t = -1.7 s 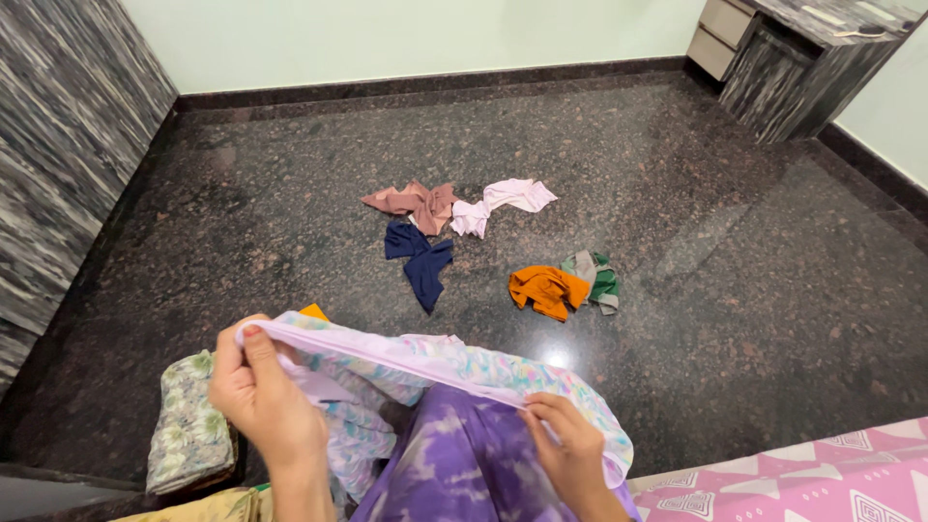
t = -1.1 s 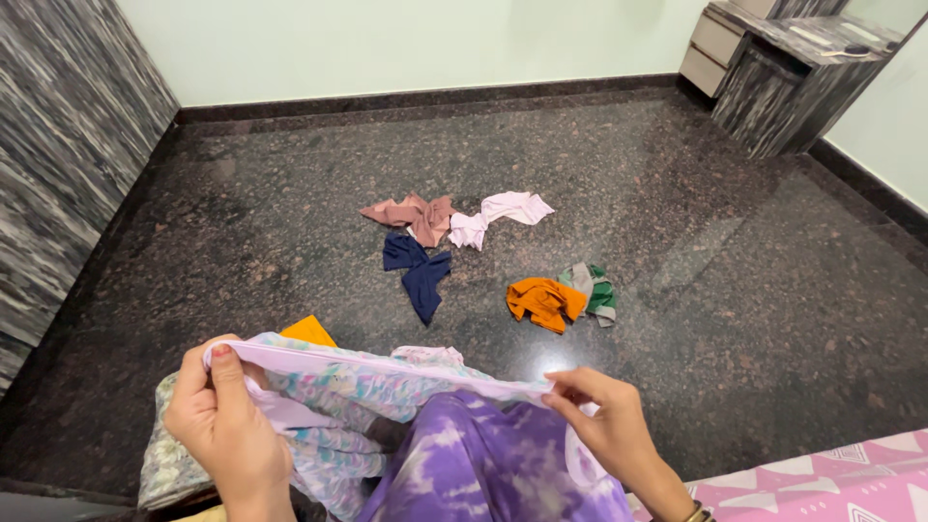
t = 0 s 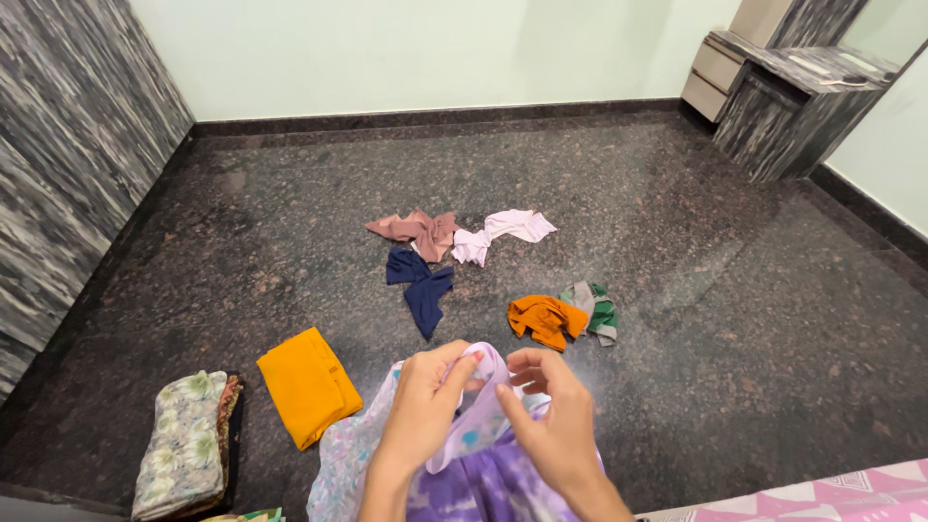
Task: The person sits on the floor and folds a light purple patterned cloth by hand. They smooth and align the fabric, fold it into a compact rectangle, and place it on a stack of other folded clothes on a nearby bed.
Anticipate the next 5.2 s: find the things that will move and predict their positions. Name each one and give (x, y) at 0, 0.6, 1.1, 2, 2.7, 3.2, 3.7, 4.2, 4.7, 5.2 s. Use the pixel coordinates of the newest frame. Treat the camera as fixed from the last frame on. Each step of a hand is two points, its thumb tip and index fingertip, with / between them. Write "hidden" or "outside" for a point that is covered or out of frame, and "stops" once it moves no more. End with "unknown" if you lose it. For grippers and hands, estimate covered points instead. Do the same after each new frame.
light purple patterned cloth: (467, 406) (455, 379) (419, 381) (414, 381) (448, 384) (466, 345) (521, 312) (433, 341) (430, 349) (424, 354)
left hand: (475, 356)/(479, 367) (421, 344)/(430, 342) (364, 335)/(378, 335) (345, 341)/(356, 337) (381, 351)/(390, 355) (444, 269)/(433, 269) (508, 229)/(516, 244) (496, 315)/(505, 311) (519, 340)/(517, 338) (510, 346)/(512, 335)
right hand: (498, 390)/(511, 363) (519, 386)/(526, 364) (520, 392)/(534, 380) (533, 390)/(540, 379) (584, 356)/(582, 343) (615, 339)/(607, 333) (624, 313)/(617, 311) (527, 345)/(519, 341) (535, 346)/(531, 344) (527, 350)/(518, 337)

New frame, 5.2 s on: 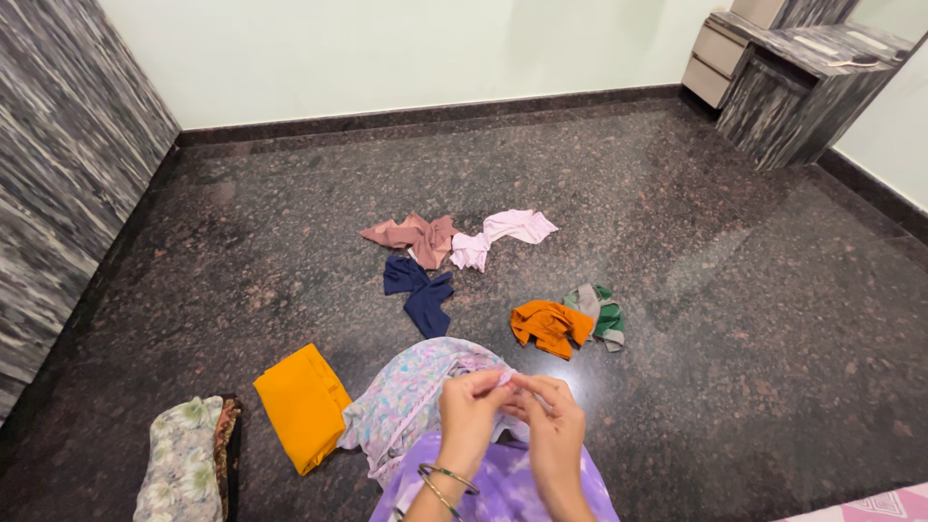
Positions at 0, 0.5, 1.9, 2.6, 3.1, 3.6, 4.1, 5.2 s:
light purple patterned cloth: (413, 399) (455, 406) (457, 389) (442, 422) (345, 492) (335, 488) (349, 478) (350, 474)
left hand: (508, 387)/(511, 373) (460, 354)/(468, 344) (89, 231)/(72, 227) (132, 368)/(103, 371) (130, 435)/(103, 438) (130, 429)/(114, 431) (140, 425)/(127, 424) (137, 423)/(123, 424)
right hand: (527, 392)/(517, 377) (476, 403)/(466, 385) (689, 372)/(692, 372) (704, 505)/(686, 477) (524, 496)/(531, 468) (535, 501)/(526, 480) (558, 446)/(548, 438) (514, 497)/(520, 481)

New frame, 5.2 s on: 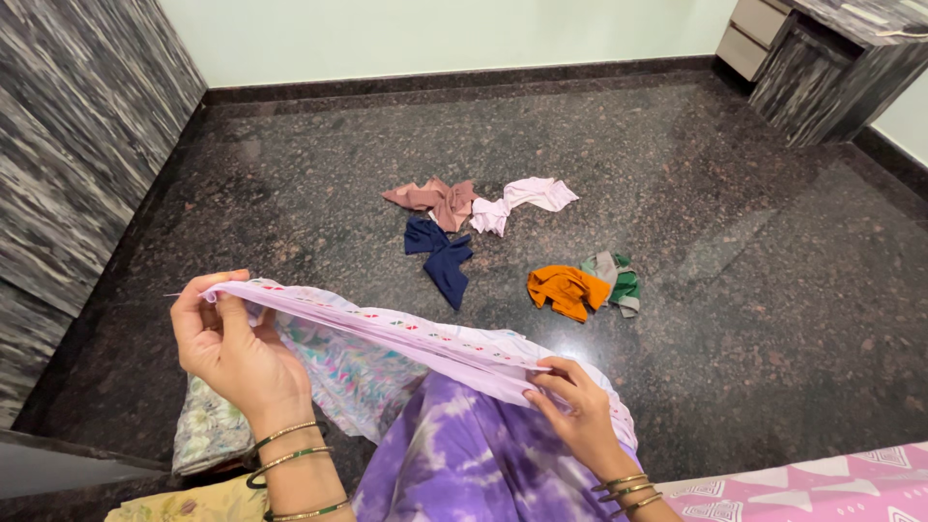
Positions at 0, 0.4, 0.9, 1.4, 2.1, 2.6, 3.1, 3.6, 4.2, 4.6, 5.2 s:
light purple patterned cloth: (392, 352) (391, 355) (388, 356) (388, 359) (388, 357) (381, 353) (389, 358) (390, 355) (378, 350) (381, 352) (399, 372)
left hand: (226, 284)/(217, 280) (225, 286)/(216, 282) (221, 290)/(214, 284) (218, 293)/(212, 290) (214, 297)/(206, 295) (215, 297)/(209, 295) (207, 302)/(191, 299) (203, 302)/(190, 302) (213, 301)/(205, 297) (212, 299)/(202, 295) (185, 333)/(191, 326)
right hand: (529, 395)/(535, 382) (540, 384)/(543, 377) (560, 367)/(566, 365) (558, 371)/(559, 363) (520, 413)/(523, 396) (564, 381)/(571, 374) (541, 408)/(552, 392) (522, 403)/(521, 390) (582, 356)/(588, 350) (582, 347)/(587, 332) (570, 328)/(564, 342)

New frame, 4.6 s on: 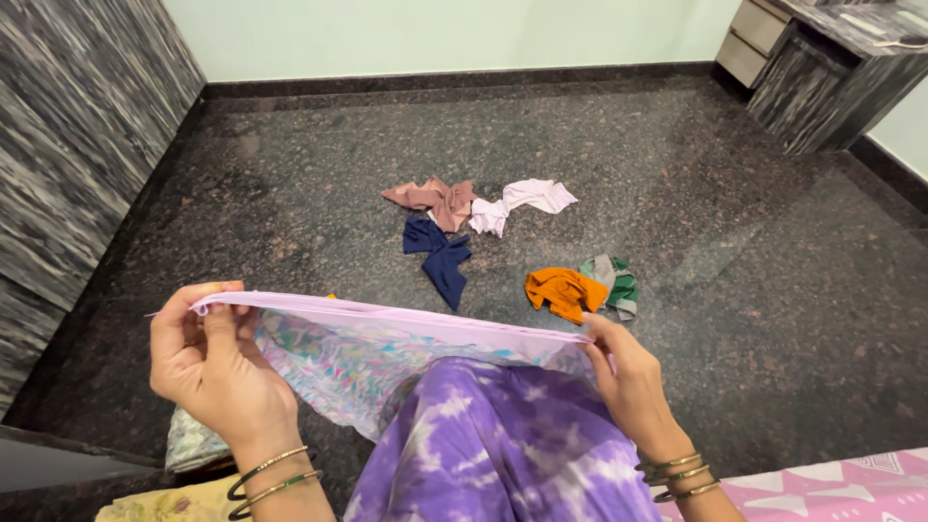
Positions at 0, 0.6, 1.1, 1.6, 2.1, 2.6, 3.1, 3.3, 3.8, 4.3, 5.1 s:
light purple patterned cloth: (384, 348) (402, 369) (485, 399) (465, 326) (469, 289) (424, 331) (401, 339) (390, 340) (424, 330) (401, 342) (432, 340)
left hand: (216, 291)/(206, 287) (185, 325)/(191, 319) (530, 354)/(534, 358) (395, 252)/(403, 263) (209, 204)/(233, 212) (307, 275)/(312, 264) (302, 290)/(301, 277) (317, 291)/(315, 280) (403, 294)/(397, 272) (277, 305)/(271, 287) (356, 284)/(352, 274)
right hand: (585, 347)/(591, 332) (575, 328)/(568, 342) (528, 339)/(524, 353) (556, 377)/(564, 354) (688, 251)/(693, 244) (624, 435)/(620, 423) (458, 337)/(466, 300) (452, 317)/(448, 308) (448, 312)/(443, 285) (582, 327)/(578, 314) (562, 354)/(555, 358)

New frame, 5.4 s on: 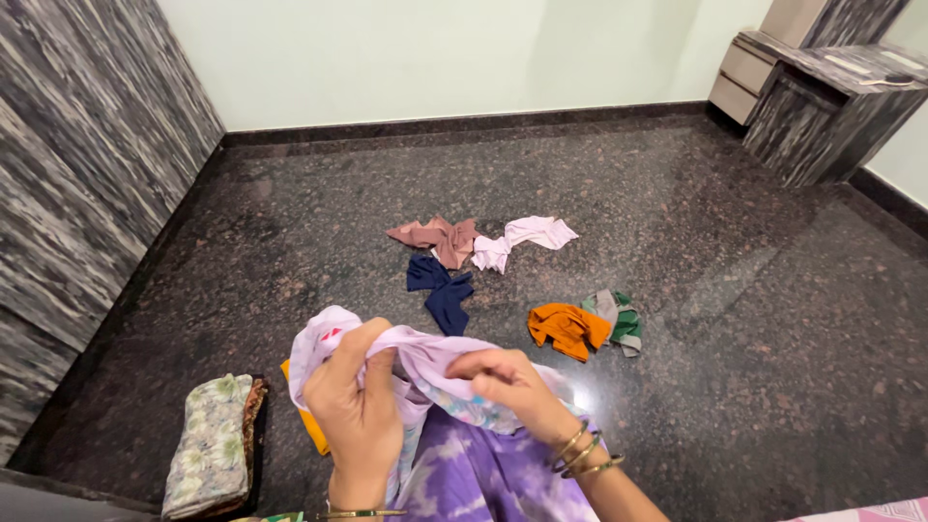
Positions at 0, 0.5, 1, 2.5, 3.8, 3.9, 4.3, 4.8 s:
light purple patterned cloth: (420, 380) (405, 386) (397, 398) (384, 410) (373, 410) (364, 400) (490, 344) (434, 393)
left hand: (388, 339)/(383, 325) (364, 341)/(359, 326) (346, 349)/(344, 337) (363, 383)/(363, 366) (305, 394)/(305, 377) (287, 374)/(286, 358) (328, 334)/(328, 322) (317, 355)/(314, 345)
right hand: (473, 388)/(456, 379) (502, 454)/(499, 436) (452, 447)/(452, 423) (437, 396)/(431, 388) (483, 430)/(465, 409) (495, 387)/(488, 371) (728, 319)/(733, 318) (602, 491)/(591, 467)

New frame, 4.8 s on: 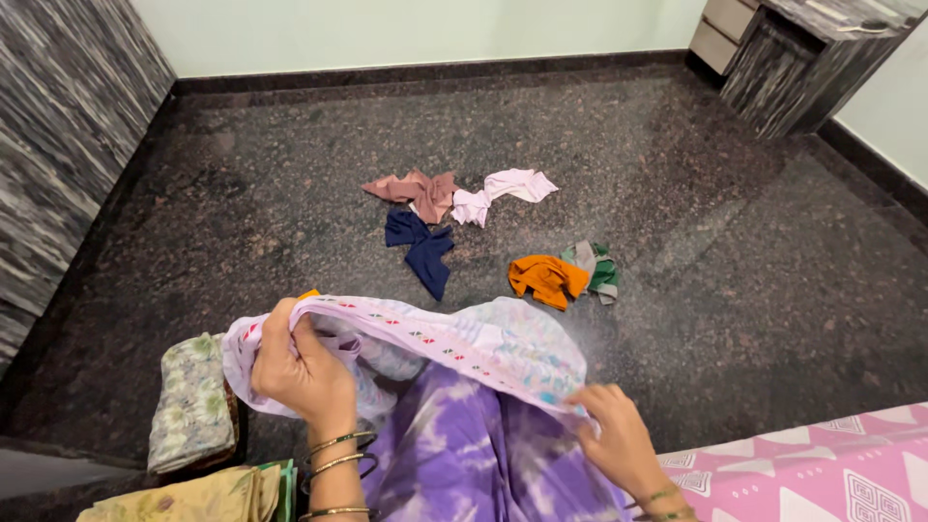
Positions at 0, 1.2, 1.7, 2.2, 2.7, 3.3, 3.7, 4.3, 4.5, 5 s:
light purple patterned cloth: (420, 345) (406, 337) (403, 338) (406, 335) (412, 342) (401, 344) (398, 343) (397, 347) (397, 351) (432, 330)
left hand: (299, 308)/(296, 297) (313, 305)/(306, 296) (312, 306)/(306, 297) (314, 305)/(306, 295) (308, 308)/(301, 300) (297, 314)/(290, 306) (297, 313)/(291, 306) (287, 316)/(284, 311) (284, 320)/(279, 313) (314, 308)/(306, 297)
right hand: (582, 432)/(572, 411) (507, 360)/(522, 344) (511, 341)/(515, 334) (554, 323)/(556, 314) (569, 320)/(580, 315) (535, 377)/(535, 351) (531, 381)/(535, 369) (562, 386)/(569, 380) (568, 385)/(578, 379) (621, 314)/(624, 302)

